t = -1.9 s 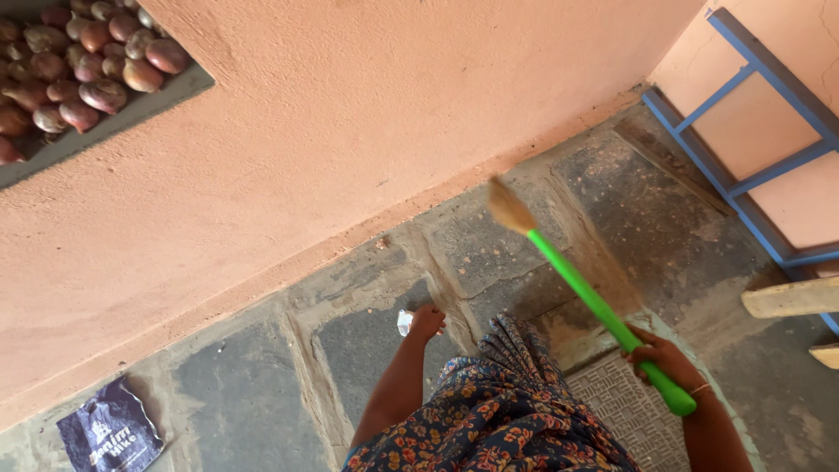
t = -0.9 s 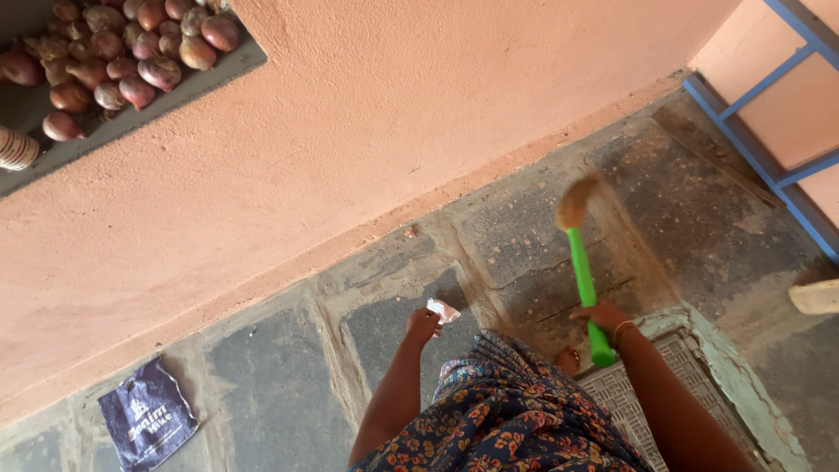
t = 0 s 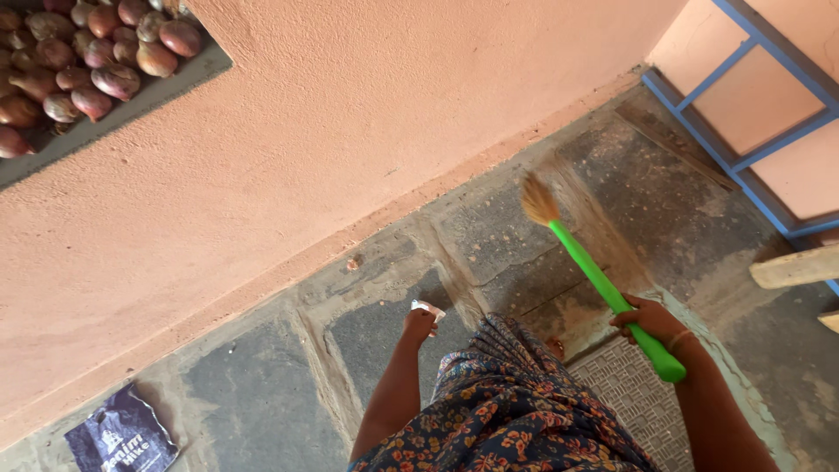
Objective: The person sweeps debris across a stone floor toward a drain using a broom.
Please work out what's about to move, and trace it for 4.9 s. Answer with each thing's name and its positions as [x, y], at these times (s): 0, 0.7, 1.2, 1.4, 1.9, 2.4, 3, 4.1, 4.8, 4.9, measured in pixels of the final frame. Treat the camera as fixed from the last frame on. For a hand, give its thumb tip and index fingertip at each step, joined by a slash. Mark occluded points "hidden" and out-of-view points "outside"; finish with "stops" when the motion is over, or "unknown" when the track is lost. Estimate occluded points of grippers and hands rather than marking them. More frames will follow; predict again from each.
grass broom with green handle: [596, 278] [554, 307] [627, 302] [571, 325] [577, 298] [640, 274] [620, 256] [695, 194] [637, 186] [613, 213]
left hand: [438, 310]/[439, 314] [446, 307]/[446, 310] [450, 306]/[450, 309] [455, 305]/[453, 307] [455, 302]/[454, 305] [464, 301]/[463, 305] [522, 246]/[520, 248] [531, 240]/[529, 244] [516, 272]/[512, 277] [515, 273]/[511, 278]
right hand: [613, 320]/[611, 292] [605, 352]/[589, 328] [626, 337]/[626, 325] [593, 369]/[590, 342] [612, 353]/[607, 324] [641, 308]/[640, 296] [678, 303]/[659, 272] [738, 233]/[721, 213] [650, 219]/[643, 197] [639, 248]/[626, 224]

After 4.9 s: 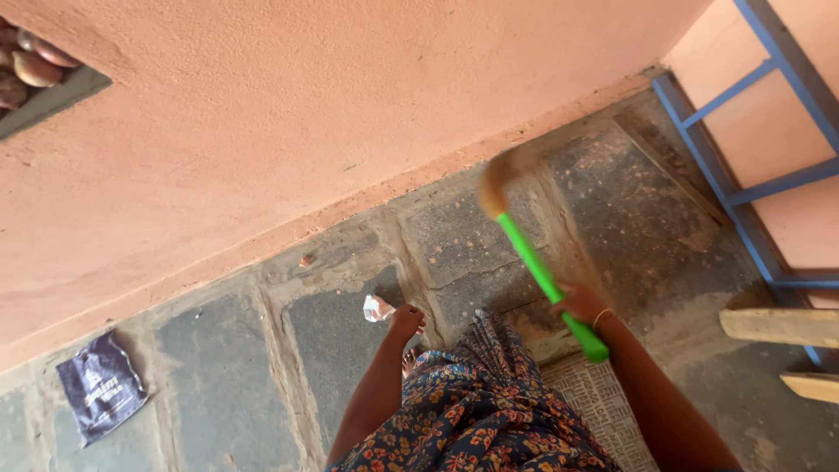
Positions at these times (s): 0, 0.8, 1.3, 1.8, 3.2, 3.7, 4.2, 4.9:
grass broom with green handle: [535, 264] [545, 274] [412, 337] [522, 347] [388, 352] [483, 329] [392, 370] [528, 369]
left hand: [427, 306]/[426, 308] [376, 316]/[378, 317] [348, 320]/[352, 321] [354, 325]/[356, 326] [345, 329]/[348, 331] [356, 333]/[357, 334] stops
right hand: [549, 306]/[547, 276] [543, 307]/[547, 291] [439, 385]/[438, 350] [527, 396]/[539, 365] [419, 410]/[417, 364] [496, 392]/[504, 355] [421, 424]/[420, 385] [511, 404]/[520, 387]

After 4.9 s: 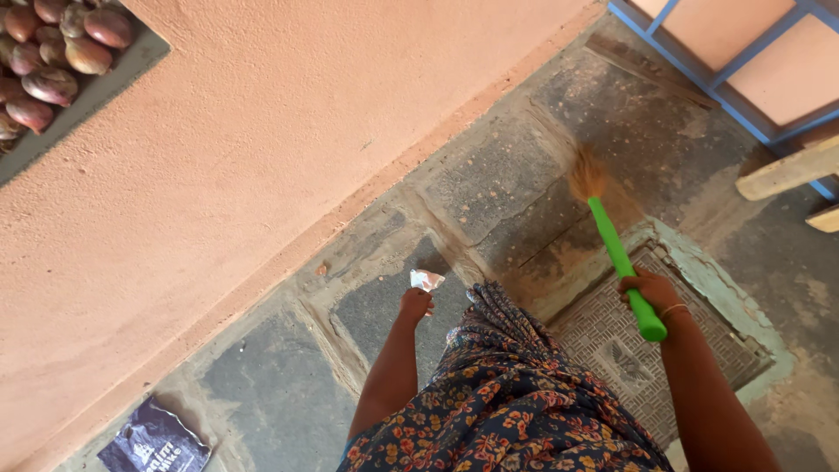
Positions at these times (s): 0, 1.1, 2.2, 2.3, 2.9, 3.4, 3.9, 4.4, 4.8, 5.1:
grass broom with green handle: [615, 246] [621, 324] [541, 339] [515, 348] [483, 345] [477, 359] [450, 373] [502, 345] [460, 341] [452, 357]
crumpled white paper cup: [426, 279] [426, 279] [426, 279] [426, 279] [426, 279] [363, 301] [392, 291] [331, 300] stops
left hand: [435, 289]/[434, 293] [723, 414]/[751, 419] [690, 426]/[696, 411] [663, 434]/[670, 418] [581, 453]/[587, 435] [371, 347]/[376, 344] [359, 372]/[364, 372] [361, 371]/[366, 370] [353, 361]/[359, 362] [374, 332]/[377, 334]
right hand: [614, 281]/[612, 269] [622, 360]/[624, 337] [578, 389]/[576, 374] [570, 401]/[562, 377] [500, 387]/[501, 370] [511, 429]/[509, 384] [469, 424]/[473, 385] [513, 405]/[522, 364] [464, 388]/[469, 357] [485, 410]/[481, 371]

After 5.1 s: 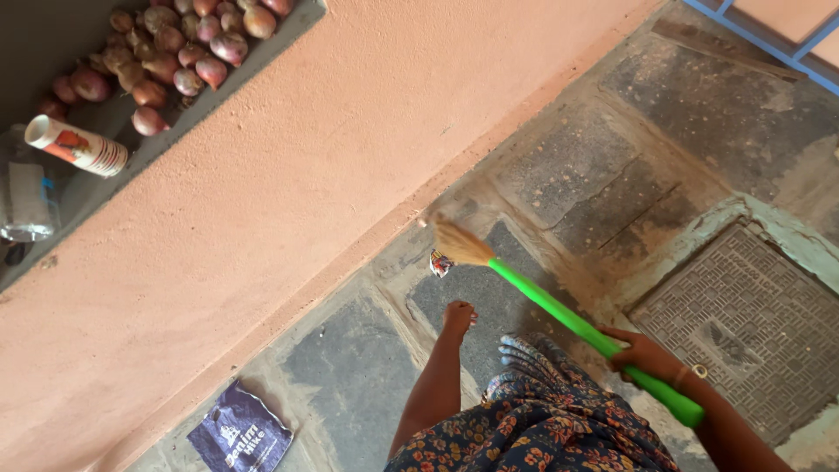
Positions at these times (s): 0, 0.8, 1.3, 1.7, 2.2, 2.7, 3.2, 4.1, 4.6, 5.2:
grass broom with green handle: [564, 316] [547, 264] [590, 242] [504, 243] [522, 289] [489, 301] [552, 291] [577, 294] [587, 244] [547, 296]
crumpled white paper cup: [439, 264] [461, 271] [481, 265] [488, 267] [516, 262] stops
small brownish onion scrap: [422, 219] [422, 219] [422, 219] [422, 219] [327, 264] [358, 271] stops
left hand: [475, 301]/[478, 304] [481, 294]/[483, 297] [472, 288]/[474, 289] [436, 291]/[438, 291] [419, 289]/[422, 290] [415, 297]/[417, 299] [442, 295]/[444, 296] [496, 282]/[497, 285] [492, 293]/[493, 296] [483, 304]/[485, 305]
right hand: [608, 365]/[595, 330] [571, 310]/[565, 277] [623, 296]/[615, 260] [528, 286]/[522, 255] [560, 343]/[552, 307] [514, 346]/[512, 312] [585, 344]/[580, 308] [634, 345]/[612, 312] [602, 286]/[597, 257] [607, 344]/[584, 307]

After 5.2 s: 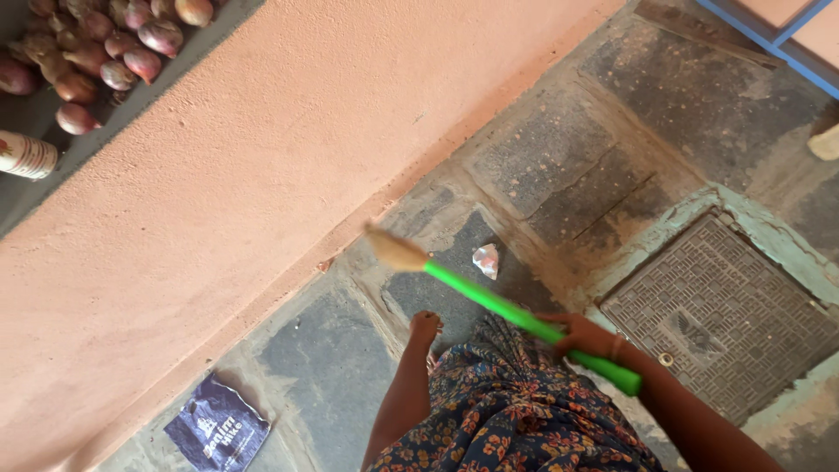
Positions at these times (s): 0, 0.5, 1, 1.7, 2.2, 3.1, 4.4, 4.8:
grass broom with green handle: [499, 305] [554, 301] [485, 373] [516, 384] [509, 389] [514, 411] [701, 319] [642, 338]
crumpled white paper cup: [486, 260] [486, 260] [486, 260] [468, 272] [415, 318] [398, 310] stops
left hand: [441, 309]/[443, 310] [433, 314]/[435, 315] [415, 362]/[418, 361] [404, 382]/[406, 381] [406, 383]/[408, 384] [434, 370]/[438, 371] [490, 363]/[491, 363] [481, 378]/[482, 379]
right hand: [553, 355]/[536, 317] [566, 346]/[567, 312] [533, 429]/[515, 383] [532, 442]/[530, 410] [542, 466]/[540, 420] outside/[542, 435] [721, 372]/[722, 337] [646, 392]/[649, 383]

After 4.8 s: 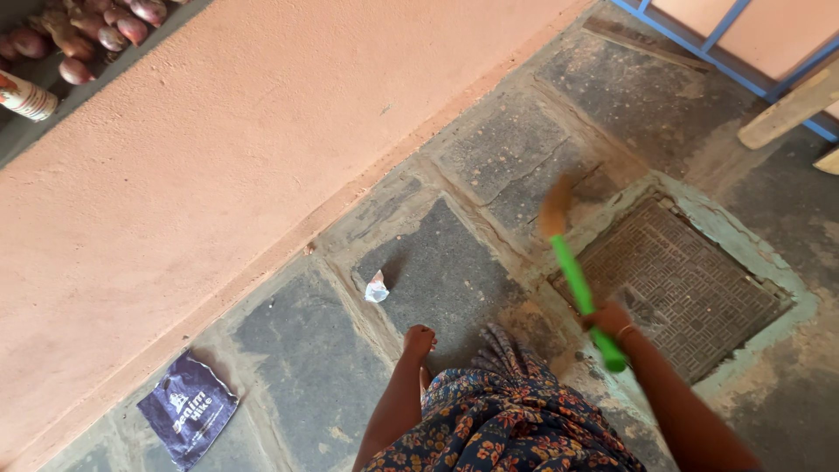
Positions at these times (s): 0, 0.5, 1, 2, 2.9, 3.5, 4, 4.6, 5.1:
grass broom with green handle: [575, 278] [532, 300] [605, 271] [633, 221] [594, 175] [574, 165] [673, 115] [668, 97] [657, 92]
left hand: [437, 325]/[438, 328] [452, 308]/[453, 309] [438, 320]/[438, 321] [445, 266]/[448, 268] [468, 200]/[471, 205] [477, 178]/[478, 183] [514, 146]/[512, 152] [528, 144]/[532, 150] [527, 149]/[531, 152]
right hand: [579, 324]/[583, 319] [578, 345]/[566, 313] [602, 309]/[608, 310] [627, 252]/[632, 243] [613, 216]/[614, 202] [584, 196]/[582, 195] [698, 141]/[688, 140] [667, 135]/[669, 136] [687, 122]/[680, 115]

